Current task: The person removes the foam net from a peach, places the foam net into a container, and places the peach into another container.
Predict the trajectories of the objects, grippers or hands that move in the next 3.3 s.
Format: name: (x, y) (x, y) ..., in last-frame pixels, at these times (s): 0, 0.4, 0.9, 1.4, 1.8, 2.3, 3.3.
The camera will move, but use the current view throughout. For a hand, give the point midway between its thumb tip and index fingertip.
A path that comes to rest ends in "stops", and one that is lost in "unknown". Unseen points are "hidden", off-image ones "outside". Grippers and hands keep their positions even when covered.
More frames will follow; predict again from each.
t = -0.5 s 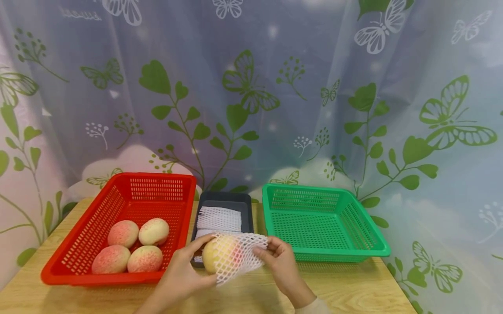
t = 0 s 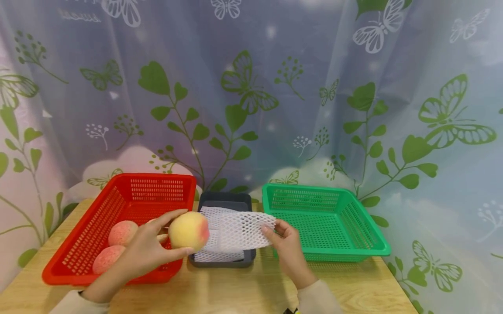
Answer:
yellow-pink peach: (189, 232) (159, 203) (149, 195) (144, 205) (143, 212) (147, 218) (145, 217)
white foam net sleeve: (238, 232) (235, 218) (220, 225) (219, 229) stops
left hand: (195, 227) (167, 200) (158, 192) (152, 199) (150, 206) (153, 212) (149, 209)
right hand: (262, 222) (253, 212) (237, 217) (237, 225) (236, 227) (235, 228) (237, 220)

